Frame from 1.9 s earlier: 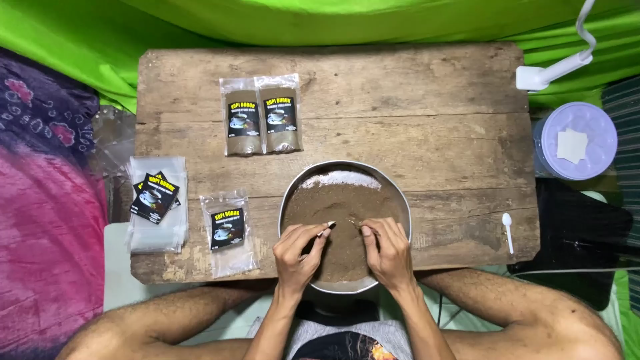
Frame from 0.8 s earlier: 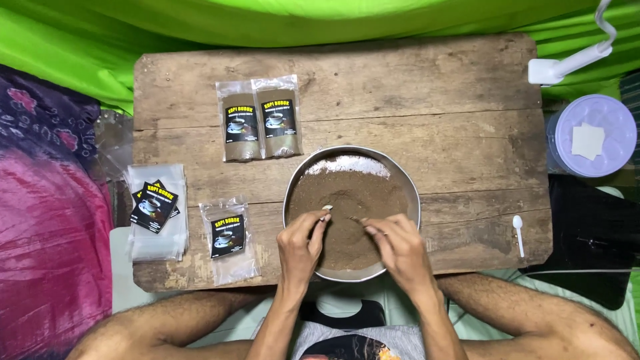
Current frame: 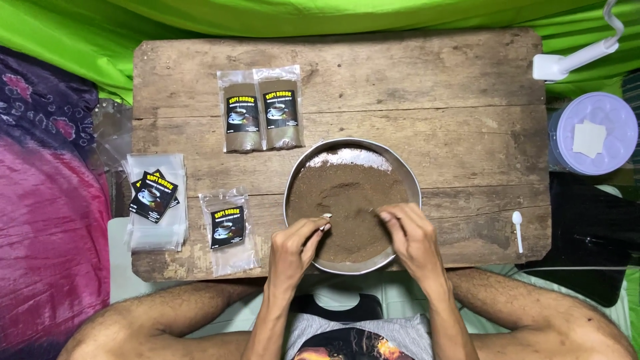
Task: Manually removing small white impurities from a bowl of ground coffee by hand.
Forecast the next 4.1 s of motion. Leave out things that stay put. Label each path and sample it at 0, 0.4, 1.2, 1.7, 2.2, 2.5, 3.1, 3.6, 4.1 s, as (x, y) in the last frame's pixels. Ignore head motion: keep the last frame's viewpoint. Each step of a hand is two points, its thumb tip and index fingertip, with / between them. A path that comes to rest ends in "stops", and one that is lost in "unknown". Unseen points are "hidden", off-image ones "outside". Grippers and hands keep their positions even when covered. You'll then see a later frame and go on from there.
small metal spoon: (375, 211) (353, 226) (354, 236) (349, 220) (353, 212) (371, 223) (382, 211) (365, 226) (370, 219)
left hand: (320, 231)/(328, 224) (324, 230)/(330, 219) (318, 230)/(325, 219) (320, 218)/(327, 212) (323, 216)/(330, 208) (331, 224)/(334, 217) (320, 222)/(321, 213) (322, 232)/(324, 223) (322, 229)/(325, 217)
right hand: (385, 216)/(380, 216) (356, 238)/(352, 226) (359, 239)/(355, 236) (356, 232)/(351, 226) (362, 223)/(356, 217) (376, 230)/(371, 223) (395, 219)/(390, 213) (375, 237)/(371, 230) (379, 228)/(374, 220)

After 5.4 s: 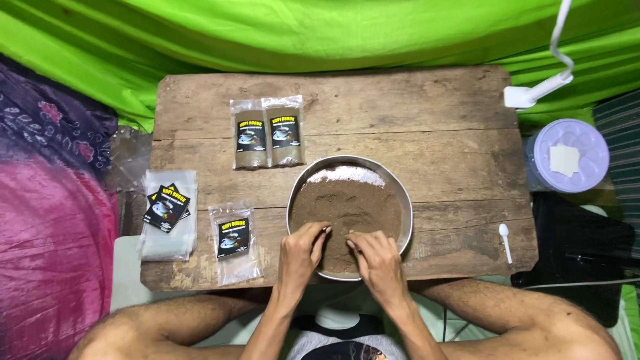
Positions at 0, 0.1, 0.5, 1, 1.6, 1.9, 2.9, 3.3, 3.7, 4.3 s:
small metal spoon: (327, 229) (325, 225) (330, 218) (323, 226) (332, 229) (311, 222) (309, 224) (324, 227) (327, 247) (319, 232)
small metal spoon: (349, 234) (355, 229) (357, 227) (350, 230) (363, 215) (387, 234) (373, 215) (350, 242) (361, 250) (351, 234)
left hand: (324, 234)/(329, 225) (319, 234)/(324, 221) (325, 224)/(332, 218) (321, 229)/(326, 225) (331, 233)/(335, 228) (311, 226)/(314, 221) (302, 232)/(304, 226) (323, 239)/(326, 232) (325, 254)/(328, 248) (319, 242)/(323, 236)
right hand: (353, 247)/(349, 236) (365, 244)/(362, 235) (366, 237)/(361, 233) (362, 244)/(355, 237) (372, 225)/(369, 222) (392, 239)/(390, 236) (391, 225)/(386, 222) (361, 255)/(357, 250) (364, 253)/(361, 251) (362, 244)/(358, 239)

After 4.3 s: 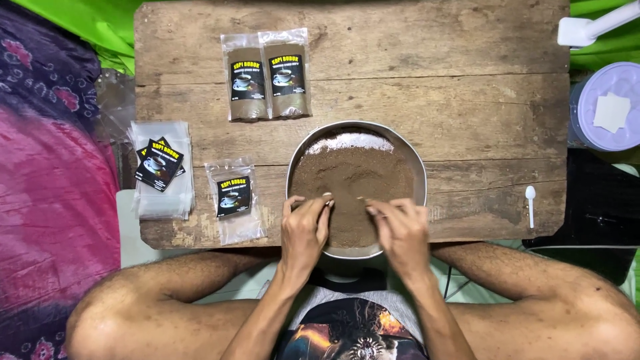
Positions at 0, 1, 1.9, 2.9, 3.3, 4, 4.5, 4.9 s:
small metal spoon: (328, 198) (327, 206) (319, 200) (344, 207) (338, 169) (338, 220) (337, 218) (332, 210)
small metal spoon: (363, 200) (384, 195) (392, 193) (387, 182) (365, 197) (358, 230) (356, 234) (351, 247)
left hand: (327, 209)/(332, 202) (327, 210)/(331, 207) (321, 204)/(322, 201) (344, 211)/(348, 205) (337, 174)/(341, 169) (332, 226)/(338, 221) (331, 224)/(335, 221) (329, 214)/(334, 210)
right hand: (375, 212)/(371, 206) (397, 207)/(392, 203) (408, 204)/(404, 200) (407, 196)/(402, 192) (381, 210)/(374, 204) (368, 241)/(362, 238) (374, 241)/(370, 240) (361, 256)/(358, 254)

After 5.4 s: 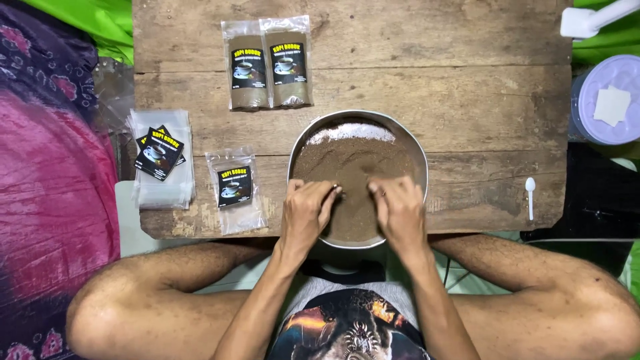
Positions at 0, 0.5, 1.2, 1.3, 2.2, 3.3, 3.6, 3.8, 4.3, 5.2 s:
small metal spoon: (337, 188) (345, 199) (321, 207) (338, 212) (312, 192) (333, 205) (330, 177) (321, 173) (320, 175) (320, 196)
small metal spoon: (370, 181) (364, 210) (391, 209) (371, 218) (385, 184) (370, 212) (368, 176) (354, 192) (378, 183) (373, 198)
left hand: (337, 192)/(339, 191) (345, 204)/(349, 198) (320, 212)/(320, 212) (338, 216)/(338, 217) (313, 202)/(316, 198) (333, 209)/(336, 207) (326, 181)/(331, 175) (316, 179)/(321, 173) (318, 180)/(322, 173) (322, 198)/(320, 200)
right hand: (374, 189)/(371, 186) (369, 215)/(365, 215) (400, 215)/(397, 214) (373, 226)/(372, 225) (390, 205)/(387, 203) (374, 211)/(370, 215) (379, 185)/(375, 182) (364, 198)/(360, 197) (393, 192)/(387, 189) (391, 208)/(384, 207)

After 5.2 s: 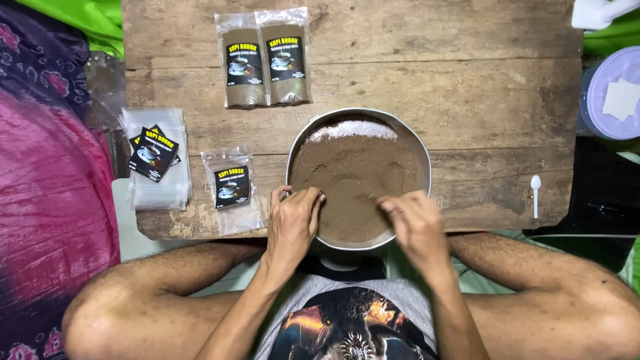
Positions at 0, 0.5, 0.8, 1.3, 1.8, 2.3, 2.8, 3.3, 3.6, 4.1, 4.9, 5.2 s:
small metal spoon: (320, 196) (336, 196) (326, 178) (328, 210) (327, 166) (349, 202) (348, 180) (339, 199) (321, 174) (322, 213) (333, 212) (338, 183)
small metal spoon: (374, 198) (360, 202) (366, 179) (380, 215) (381, 177) (386, 207) (377, 186) (373, 206) (371, 182) (390, 217) (387, 215) (369, 203)
left hand: (321, 199)/(320, 200) (338, 201)/(341, 199) (325, 183)/(327, 178) (329, 215)/(332, 213) (325, 170)/(328, 165) (352, 206)/(354, 204) (350, 184)/(352, 181) (341, 203)/(343, 201) (322, 179)/(325, 176) (321, 219)/(322, 219) (332, 220)/(331, 223) (344, 188)/(345, 183)
right hand: (392, 208)/(385, 207) (366, 200)/(358, 203) (377, 183)/(370, 183) (388, 219)/(386, 213) (392, 178)/(390, 176) (396, 211)/(394, 209) (379, 189)/(377, 187) (378, 208)/(375, 207) (393, 185)/(388, 184) (397, 221)/(394, 219) (393, 217)/(392, 214) (381, 196)/(376, 191)

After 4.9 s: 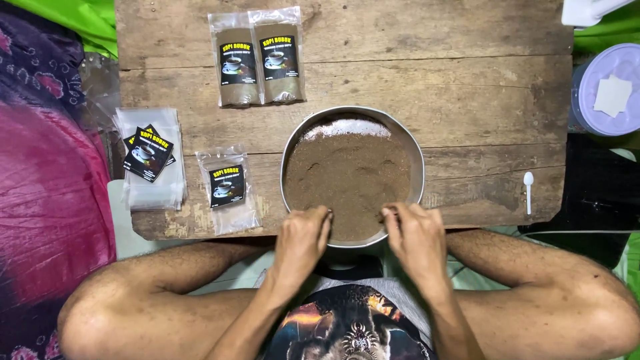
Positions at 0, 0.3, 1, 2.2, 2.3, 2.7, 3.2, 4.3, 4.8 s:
small metal spoon: (329, 212) (333, 183) (325, 182) (310, 206) (314, 211) (318, 220) (336, 226) (351, 202) (333, 201)
small metal spoon: (382, 215) (364, 203) (363, 203) (353, 214) (354, 216) (354, 219) (370, 210) (349, 232) (349, 232)
left hand: (328, 220)/(327, 223) (338, 188)/(340, 183) (324, 184)/(328, 180) (307, 206)/(312, 198) (310, 213)/(313, 208) (304, 223)/(309, 226) (332, 219)/(331, 226) (347, 203)/(348, 201) (329, 194)/(328, 193)
right hand: (388, 217)/(387, 214) (376, 196)/(371, 191) (388, 198)/(382, 193) (374, 212)/(366, 212) (375, 215)/(368, 214) (372, 214)/(369, 216) (390, 201)/(385, 208) (390, 223)/(390, 224) (362, 212)/(363, 214)

